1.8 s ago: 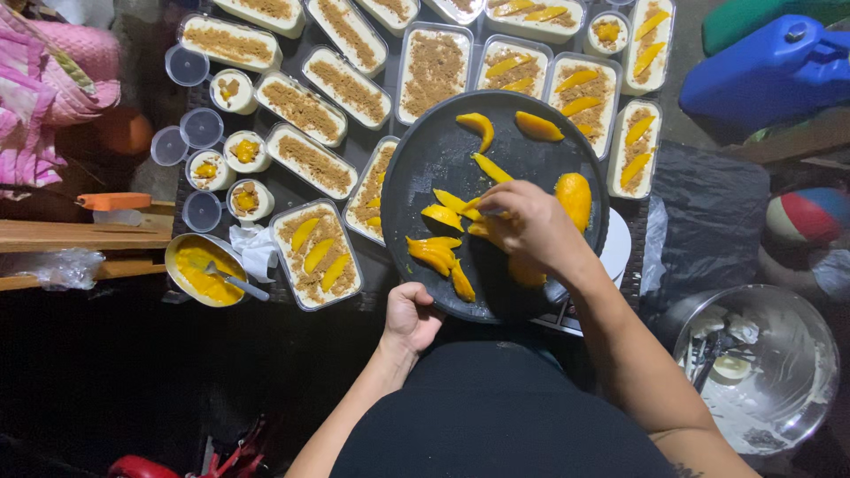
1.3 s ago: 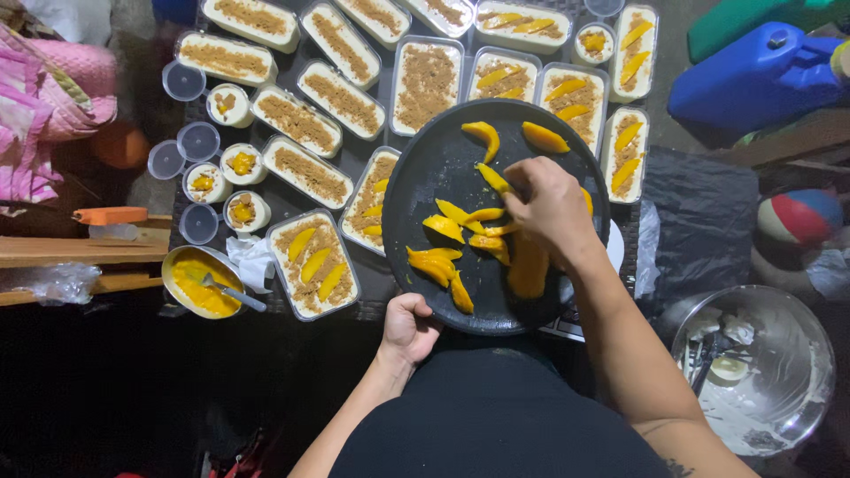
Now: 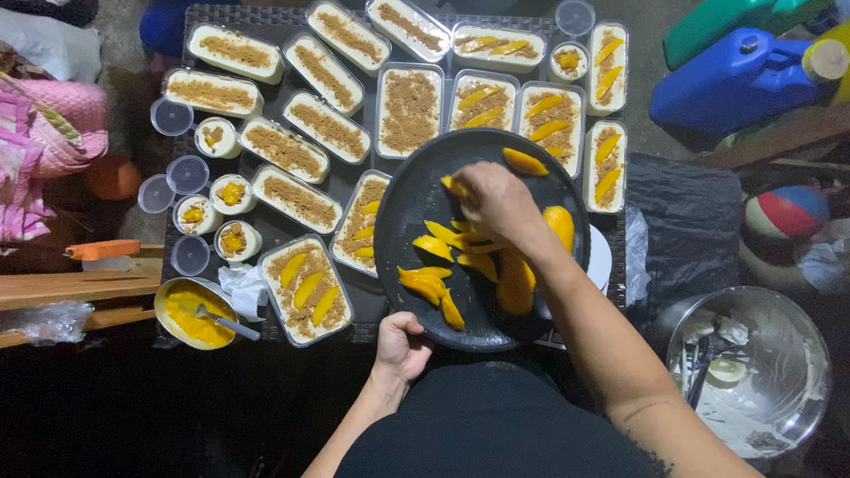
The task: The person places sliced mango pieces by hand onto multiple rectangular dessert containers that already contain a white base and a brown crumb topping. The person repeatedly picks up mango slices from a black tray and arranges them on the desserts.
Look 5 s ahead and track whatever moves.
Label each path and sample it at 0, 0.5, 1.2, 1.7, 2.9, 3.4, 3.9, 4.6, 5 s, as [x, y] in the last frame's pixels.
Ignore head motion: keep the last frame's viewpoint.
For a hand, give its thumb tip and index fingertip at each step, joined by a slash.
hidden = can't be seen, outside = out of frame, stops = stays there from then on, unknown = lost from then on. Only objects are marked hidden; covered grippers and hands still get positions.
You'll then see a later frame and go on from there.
round black tray: [482, 239] [470, 221] [472, 222] [466, 224] [465, 225] [464, 224] [462, 224] [462, 223] [457, 218]
curved mango slice: [454, 185] [445, 177] [446, 176] [442, 179] [443, 180] [443, 180] [437, 180] [434, 180] [430, 176]
sliced mango cheek: [514, 284] [509, 261] [510, 264] [508, 270] [495, 254] [489, 252] [503, 245] hidden hidden
rounded sliced mango cheek: [559, 230] [549, 218] [559, 223] [546, 217] [540, 219] [539, 221] [537, 207] [532, 201] [526, 192]
small mango slice: hidden hidden hidden hidden hidden hidden hidden [485, 231] [468, 213]
left hand: [416, 325]/[414, 322] [410, 314]/[419, 298] [406, 319]/[415, 307] [405, 318]/[413, 305] [414, 315]/[420, 304] [415, 314]/[426, 298] [410, 314]/[424, 296] [414, 312]/[428, 292] [410, 307]/[423, 286]
right hand: [461, 192]/[456, 179] [550, 251]/[547, 235] [545, 272]/[545, 258] [522, 283]/[526, 266] [482, 279]/[509, 240] [479, 274]/[487, 243] [501, 250]/[494, 238] [477, 242]/[473, 234] [466, 223]/[466, 215]

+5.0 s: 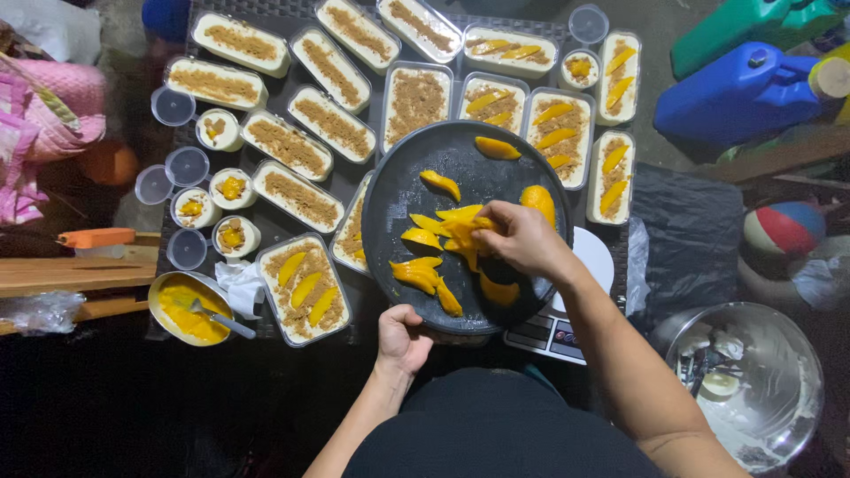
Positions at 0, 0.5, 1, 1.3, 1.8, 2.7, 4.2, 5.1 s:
round black tray: [467, 227] [438, 230] [419, 224] [425, 227] [425, 225] [418, 214] [427, 190] [429, 199]
curved mango slice: [442, 183] [417, 184] [400, 175] [406, 175] [407, 175] [398, 165] [405, 144] [410, 149]
rounded sliced mango cheek: [538, 206] [508, 212] [483, 217] [490, 216] [490, 214] [484, 204] [499, 174] [492, 193]
small mango slice: [481, 224] [455, 205] [482, 64] [445, 6] [416, 22] [408, 17] stops
thin mango slice: hidden hidden hidden hidden hidden hidden [399, 166] [429, 105]
left hand: [416, 313]/[429, 293] [381, 311]/[397, 288] [360, 295]/[373, 277] [363, 297]/[381, 270] [362, 291]/[381, 268] [357, 288]/[371, 269] [364, 274]/[377, 252] [372, 270]/[391, 249]
right hand: [477, 234]/[477, 225] [458, 218]/[451, 210] [482, 87]/[489, 81] [442, 31]/[447, 23] [421, 24]/[427, 24] [459, 58]/[447, 52] [427, 193]/[421, 170] [456, 120]/[453, 116]

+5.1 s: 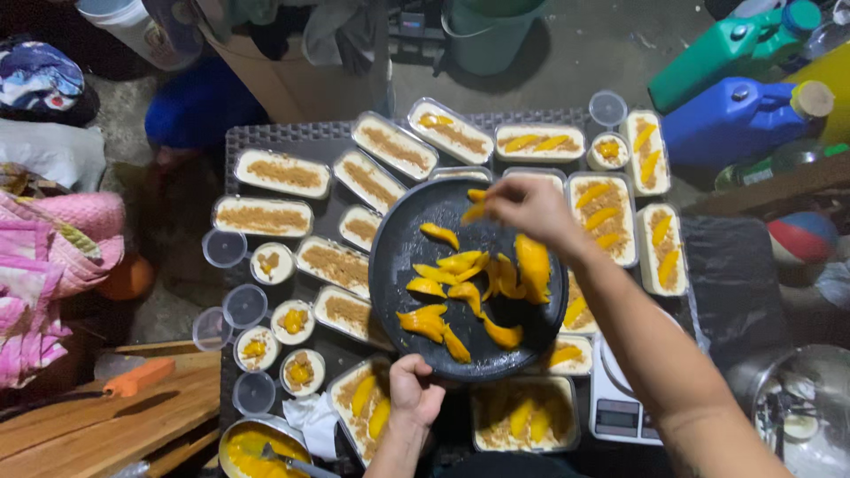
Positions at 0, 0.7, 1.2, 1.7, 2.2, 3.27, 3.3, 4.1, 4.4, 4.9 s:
round black tray: [469, 280] [476, 290] [476, 292] [473, 290] [481, 305] [458, 325] [456, 326] [437, 325] [444, 325] [449, 324]
curved mango slice: [441, 234] [446, 243] [448, 243] [444, 246] [454, 260] [426, 280] [425, 282] [404, 281] [417, 274] [428, 268]
rounded sliced mango cheek: [533, 266] [537, 273] [539, 275] [548, 294] [554, 294] [531, 300] [529, 301] [503, 306] [512, 314] [514, 321]
thin mango slice: [475, 206] [456, 132] stops
short mango slice: hidden hidden hidden hidden hidden [518, 368] [517, 369] [483, 250] [437, 172] [381, 132]
slender mango slice: hidden hidden hidden hidden hidden [501, 315] [501, 316] [481, 322] [485, 328] [490, 326]
left hand: [425, 365]/[438, 337] [430, 374]/[440, 342] [431, 376]/[440, 344] [424, 386]/[434, 366] [426, 403]/[436, 381] [410, 432]/[423, 400] [411, 433]/[424, 402] [397, 425]/[405, 400] [388, 413]/[402, 391] [384, 404]/[406, 368]
right hand: [494, 208]/[488, 203] [462, 129]/[459, 126] [478, 134]/[476, 131] [485, 252]/[474, 237] [466, 329]/[460, 303] [509, 373]/[509, 356] [510, 370]/[509, 357] [495, 247]/[486, 237] [448, 175]/[445, 168] [391, 133]/[388, 127]

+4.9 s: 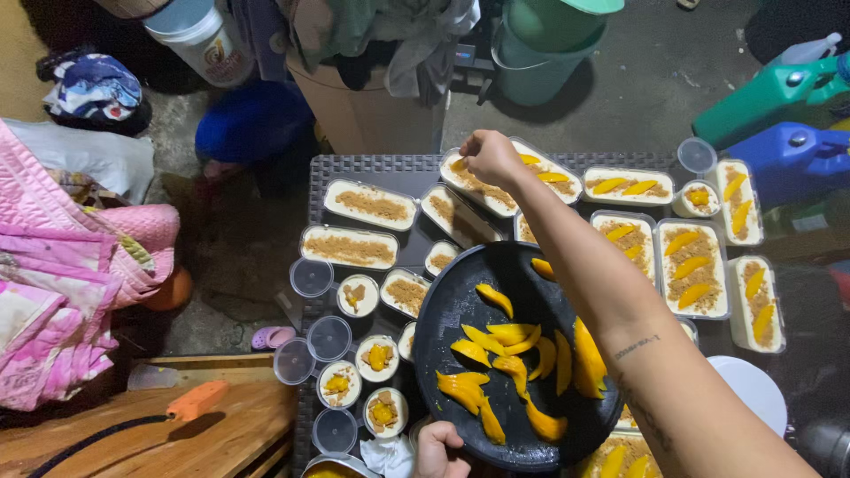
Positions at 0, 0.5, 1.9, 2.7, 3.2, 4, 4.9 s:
round black tray: [519, 356] [522, 353] [520, 345] [505, 329] [497, 303] [520, 339] [521, 339]
curved mango slice: [497, 297] [503, 294] [487, 299] [477, 283] [469, 261] [492, 287] [494, 285]
rounded sliced mango cheek: [590, 358] [593, 361] [595, 317] [574, 323] [565, 276] [587, 332] [590, 334]
slender mango slice: [563, 361] [567, 358] [581, 349] [551, 290] [556, 314] [495, 176] [477, 178]
left hand: [455, 436]/[472, 398] [459, 430]/[474, 387] [480, 455]/[488, 419] [465, 421]/[471, 400] [458, 398]/[462, 384] [468, 425]/[480, 394] [469, 423]/[481, 388]
right hand: [468, 161]/[464, 154] [469, 162]/[467, 158] [578, 356]/[582, 340] [564, 290]/[557, 277] [564, 303]/[558, 293] [499, 169]/[493, 165] [490, 174]/[486, 167]

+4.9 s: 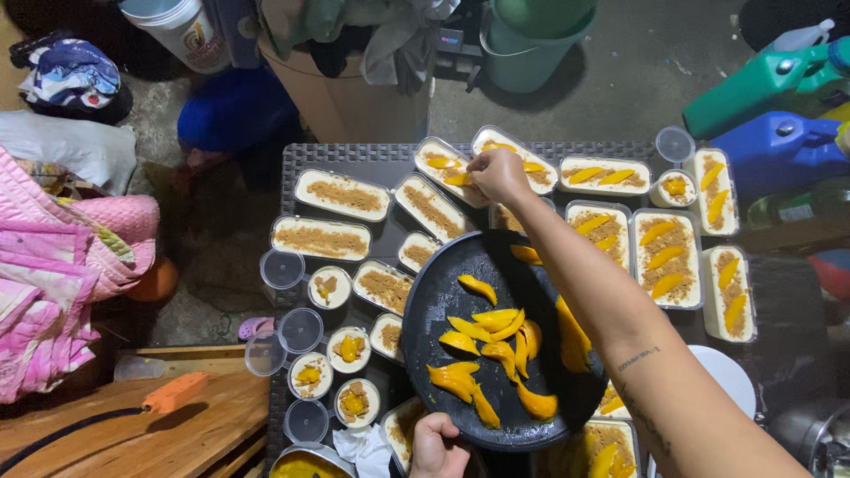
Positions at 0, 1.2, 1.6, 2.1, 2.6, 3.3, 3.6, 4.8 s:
round black tray: [505, 341] [506, 343] [516, 356] [515, 353] [525, 352] [520, 353] stops
curved mango slice: [478, 287] [475, 296] [489, 306] [491, 304] [502, 302] [493, 303] stops
rounded sliced mango cheek: [572, 336] [585, 317] [596, 332] [593, 341] [606, 343] [602, 340] [621, 361] [575, 341]
slender mango slice: [460, 179] [480, 192] stops
left hand: [451, 426]/[465, 390] [454, 451]/[467, 425] [460, 457]/[467, 438] [462, 450]/[473, 429] [466, 450]/[474, 428] [459, 454]/[468, 431] [461, 452]/[467, 431] [465, 443]/[474, 428]
right hand: [473, 175]/[469, 168] [536, 362]/[530, 350] [539, 370]/[535, 351] [531, 384]/[529, 368] [550, 386]/[541, 374] [587, 415]/[562, 390] [616, 377]/[639, 335] [579, 362]/[584, 310]

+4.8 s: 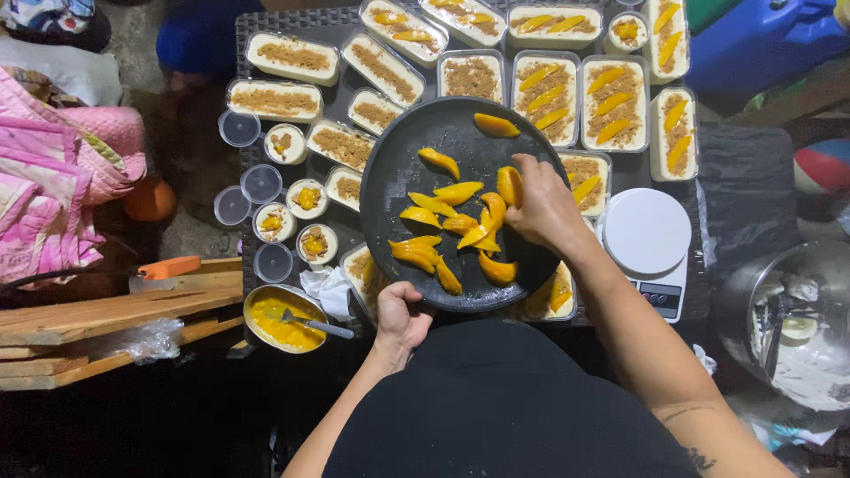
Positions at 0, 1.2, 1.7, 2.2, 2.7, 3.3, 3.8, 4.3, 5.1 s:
round black tray: [465, 204] [470, 204] [469, 206] [468, 206] [465, 206] [458, 216] [455, 215] [443, 215] [451, 235]
curved mango slice: [440, 161] [448, 157] [443, 160] [442, 161] [441, 161] [432, 172] [429, 171] [416, 171] [426, 186]
rounded sliced mango cheek: [510, 187] [510, 176] [486, 205] [494, 214] hidden hidden hidden hidden hidden
yellow mango slice: hidden hidden hidden hidden [483, 217] [466, 224] [465, 218] [465, 173] [370, 60]
left hand: [415, 290]/[424, 278] [415, 288]/[426, 270] [413, 288]/[423, 271] [414, 289]/[428, 267] [412, 290]/[425, 268] [408, 298]/[419, 278] [406, 297]/[418, 275] [399, 296]/[410, 281] [398, 307]/[403, 297]
right hand: [514, 207]/[518, 155] [501, 185]/[508, 172] [481, 195]/[483, 179] [503, 227]/[495, 202] [488, 225]/[480, 208] [465, 243]/[465, 229] [470, 230]/[467, 221] [479, 169]/[475, 164] [377, 54]/[379, 51]

